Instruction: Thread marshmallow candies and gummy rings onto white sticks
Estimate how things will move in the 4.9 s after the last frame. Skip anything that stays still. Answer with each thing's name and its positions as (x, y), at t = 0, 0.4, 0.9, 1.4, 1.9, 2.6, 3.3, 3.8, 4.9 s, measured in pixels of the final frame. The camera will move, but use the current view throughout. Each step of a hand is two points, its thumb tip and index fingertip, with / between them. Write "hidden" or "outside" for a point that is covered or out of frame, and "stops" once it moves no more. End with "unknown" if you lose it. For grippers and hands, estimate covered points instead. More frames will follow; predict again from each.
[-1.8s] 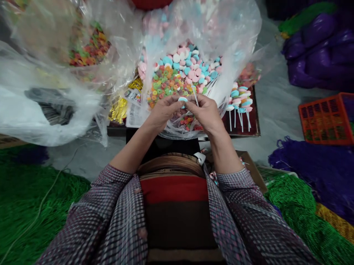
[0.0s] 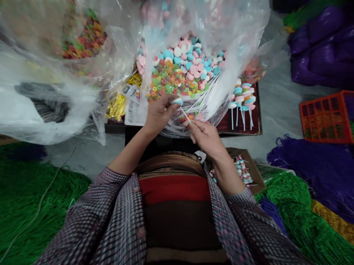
white stick: (188, 119) (193, 114) (201, 106) (181, 114) (182, 114) (182, 115) (184, 113) (209, 79) (198, 82)
blue and white marshmallow: (178, 102) (193, 112) (201, 102) (182, 115) (183, 115) (183, 116) (185, 115) (208, 74) (196, 77)
green gummy ring: hidden hidden hidden (168, 95) (173, 98) (176, 105) (183, 111) hidden hidden
left hand: (179, 104)/(177, 100) (184, 113)/(186, 110) (167, 97)/(163, 98) (172, 92)/(168, 95) (169, 92)/(169, 95) (170, 91)/(167, 96) (186, 105)/(177, 113) (183, 87)/(185, 90) (177, 82)/(175, 86)
right hand: (185, 122)/(181, 127) (192, 114)/(189, 124) (198, 107)/(193, 116) (183, 120)/(178, 127) (184, 120)/(177, 127) (184, 122)/(179, 128) (184, 119)/(182, 129) (201, 81)/(202, 90) (196, 85)/(194, 87)

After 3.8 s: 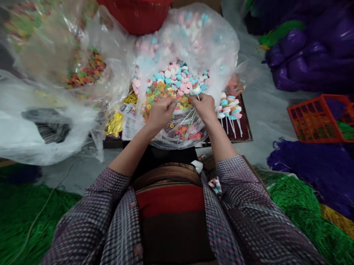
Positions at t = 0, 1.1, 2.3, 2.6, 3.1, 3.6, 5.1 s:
white stick: (197, 95) (189, 98) (186, 101) (183, 104) (189, 106) (180, 129) (201, 118)
blue and white marshmallow: (196, 91) (186, 94) (185, 97) (182, 100) (187, 102) (182, 131) (201, 118)
green gummy ring: hidden hidden (185, 93) (180, 96) (187, 98) (180, 128) (200, 115)
blue and pink marshmallow: hidden hidden (174, 106) (173, 110) (171, 112) (171, 109) (199, 108)
left hand: (175, 103)/(177, 106) (169, 99)/(167, 103) (170, 106)/(169, 108) (170, 105)/(171, 111) (171, 109)/(170, 111) (171, 107)/(174, 108) (170, 115)/(169, 112)
right hand: (191, 97)/(193, 104) (187, 100)/(186, 102) (175, 100)/(175, 100) (172, 104)/(174, 106) (181, 105)/(181, 115) (179, 134)/(188, 147) (201, 118)/(195, 126)

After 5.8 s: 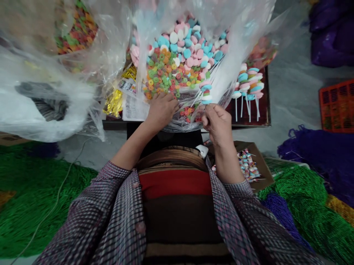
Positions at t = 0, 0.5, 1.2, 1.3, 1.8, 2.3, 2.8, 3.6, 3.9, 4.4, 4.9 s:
white stick: (206, 99) (187, 113) (198, 108) (204, 104) (199, 106) (188, 111) (186, 110) (184, 109) (198, 75) (191, 56) (210, 56)
blue and white marshmallow: (206, 99) (188, 113) (198, 105) (204, 101) (199, 105) (189, 111) (186, 111) (184, 108) (198, 75) (190, 56) (209, 53)
green gummy ring: (206, 95) (186, 110) (197, 100) (204, 95) (198, 100) hidden hidden hidden hidden hidden hidden
blue and pink marshmallow: (206, 87) (182, 104) (195, 93) (203, 87) (198, 93) (184, 101) (182, 101) (183, 98) (196, 62) (186, 45) (210, 37)
orange gummy ring: hidden (175, 94) (195, 89) (203, 84) (197, 89) (182, 98) (180, 97) (182, 94) (194, 58) (202, 45) (210, 30)
red gummy ring: hidden hidden hidden hidden hidden (177, 88) (176, 88) (181, 91) (193, 54) (201, 40) (211, 24)
left hand: (177, 106)/(176, 109) (175, 89)/(171, 90) (175, 89)/(177, 90) (174, 89)/(174, 90) (177, 98)/(172, 99) (177, 84)/(172, 87) (174, 80)/(172, 87) (181, 90)/(175, 88) (168, 86)/(168, 78) (173, 94)/(174, 91) (178, 60)/(182, 63)
right hand: (208, 100)/(200, 110) (189, 118)/(187, 126) (197, 107)/(192, 116) (203, 104)/(197, 112) (199, 107)/(193, 117) (188, 114)/(185, 123) (186, 114)/(185, 124) (181, 111)/(181, 122) (194, 79)/(200, 92) (189, 62)/(189, 67) (198, 62)/(205, 71)

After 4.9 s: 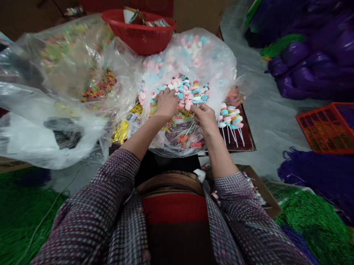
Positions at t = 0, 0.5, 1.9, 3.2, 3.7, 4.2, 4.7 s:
white stick: (197, 101) (201, 110) (181, 139) (176, 137) (198, 129) (223, 117) hidden
blue and white marshmallow: (197, 99) (201, 109) (181, 140) (176, 137) (198, 129) (220, 115) hidden
blue and pink marshmallow: (196, 91) (202, 100) (177, 131) (171, 129) (192, 119) hidden hidden
orange gummy ring: (196, 87) (202, 95) (175, 128) (169, 125) hidden hidden hidden
red gummy ring: (196, 84) (202, 92) (174, 125) (168, 123) hidden hidden hidden
pink marshmallow: (189, 106) (192, 115) (173, 118) (168, 119) (187, 111) hidden hidden
left hand: (174, 100)/(178, 102) (173, 97)/(174, 98) (171, 118)/(171, 116) (167, 114)/(166, 115) (159, 111)/(166, 106) (169, 122)/(167, 118) (173, 128)/(174, 127)
right hand: (190, 105)/(195, 110) (193, 113)/(198, 118) (180, 144)/(183, 155) (179, 143)/(179, 146) (203, 133)/(198, 138) (221, 120)/(219, 121) (195, 125)/(187, 125)

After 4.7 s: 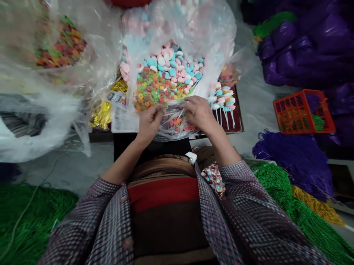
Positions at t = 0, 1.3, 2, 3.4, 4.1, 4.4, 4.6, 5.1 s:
white stick: hidden (181, 114) (174, 117) (196, 122) (191, 116) (191, 115) (190, 116) (192, 120)
left hand: (165, 110)/(166, 108) (166, 109)/(169, 109) (166, 104)/(164, 114) (169, 99)/(167, 101) (178, 55)/(171, 55) (184, 62)/(172, 64) (182, 72)/(173, 70) (181, 85)/(181, 81)
right hand: (188, 107)/(180, 107) (209, 106)/(209, 105) (184, 124)/(181, 124) (197, 104)/(192, 107) (191, 108)/(185, 110) (190, 106)/(184, 110) (191, 107)/(184, 108) (191, 105)/(186, 107)

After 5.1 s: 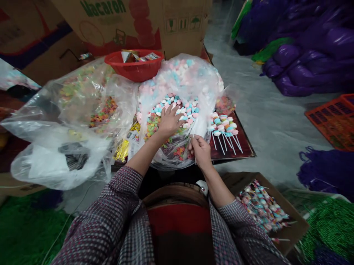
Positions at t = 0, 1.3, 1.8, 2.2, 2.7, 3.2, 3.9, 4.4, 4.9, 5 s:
white stick: (194, 149) (187, 143) (177, 149) (175, 153) (179, 156) (177, 151) (184, 147) (181, 148) (172, 152) (172, 153)
blue and white marshmallow: hidden (175, 141) (165, 141) (168, 142) (176, 146) (179, 151) (184, 147) (181, 148) (173, 154) (173, 154)
left hand: (182, 120)/(183, 116) (176, 146)/(183, 144) (166, 137)/(170, 146) (167, 141)/(175, 140) (175, 150)/(178, 140) (179, 154)/(184, 146) (169, 137)/(165, 136) (162, 137)/(158, 138) (163, 137)/(162, 140) (162, 138)/(162, 140)
right hand: (191, 137)/(189, 137) (174, 142)/(176, 140) (173, 154)/(168, 151) (171, 156)/(172, 163) (174, 154)/(179, 165) (174, 153)/(182, 165) (181, 149)/(180, 155) (178, 152)/(177, 158) (170, 157)/(171, 165) (170, 158)/(171, 166)

